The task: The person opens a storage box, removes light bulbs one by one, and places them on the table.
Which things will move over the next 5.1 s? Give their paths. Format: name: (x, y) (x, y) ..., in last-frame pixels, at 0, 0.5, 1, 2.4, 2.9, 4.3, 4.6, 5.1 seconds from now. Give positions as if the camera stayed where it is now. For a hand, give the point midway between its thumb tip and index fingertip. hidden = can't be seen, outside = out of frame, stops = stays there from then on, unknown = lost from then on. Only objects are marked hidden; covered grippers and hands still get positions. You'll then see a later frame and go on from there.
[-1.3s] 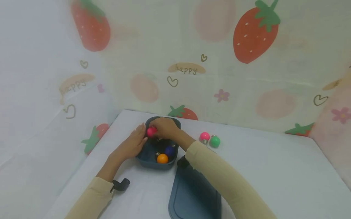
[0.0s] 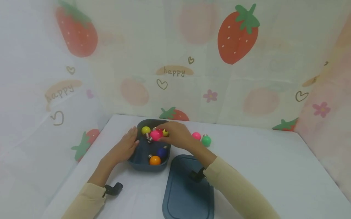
pink light bulb: (156, 134) (168, 136) (180, 137) (209, 135) (215, 135) (217, 142) stops
right hand: (156, 134) (166, 134) (178, 136) (205, 134) (210, 134) (213, 139) (212, 140) (214, 137)

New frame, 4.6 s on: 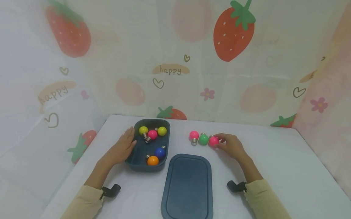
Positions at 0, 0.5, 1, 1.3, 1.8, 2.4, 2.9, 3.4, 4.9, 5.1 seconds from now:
right hand: (210, 138) (212, 136) (210, 132) (205, 133) (194, 136) (176, 132) (162, 130) (153, 128) (149, 131) (149, 132)

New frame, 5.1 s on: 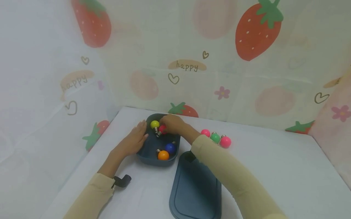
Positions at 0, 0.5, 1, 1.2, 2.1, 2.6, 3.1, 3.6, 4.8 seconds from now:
pink light bulb: (163, 130) (162, 132) (165, 132) (167, 131) (180, 131) (193, 131) (205, 135) (221, 137) (238, 138)
right hand: (161, 127) (161, 130) (163, 131) (165, 130) (177, 130) (190, 131) (202, 134) (217, 136) (233, 135)

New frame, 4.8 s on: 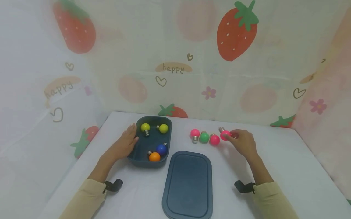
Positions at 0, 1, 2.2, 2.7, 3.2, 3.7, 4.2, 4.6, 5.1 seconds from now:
right hand: (221, 133) (223, 136) (224, 137) (225, 133) (219, 129) (210, 131) (200, 135) (188, 141) (168, 148)

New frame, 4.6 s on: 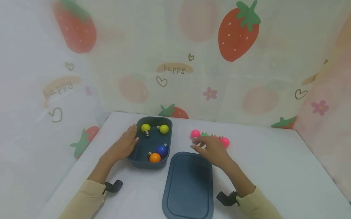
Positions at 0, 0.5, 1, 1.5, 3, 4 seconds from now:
orange light bulb: (155, 158) (155, 158) (155, 158) (153, 157) (157, 154) (182, 147)
right hand: (189, 142) (169, 148) (154, 149) (151, 153) (154, 150) (178, 144)

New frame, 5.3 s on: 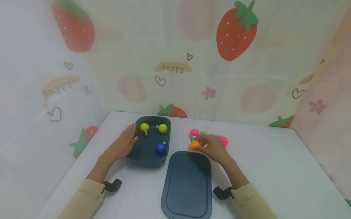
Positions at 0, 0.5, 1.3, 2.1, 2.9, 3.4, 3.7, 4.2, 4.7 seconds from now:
orange light bulb: (195, 145) (197, 147) (198, 148) (199, 148) (203, 146) stops
right hand: (191, 142) (193, 142) (194, 143) (194, 144) (192, 141) (182, 141) (175, 140) (162, 139) (155, 141)

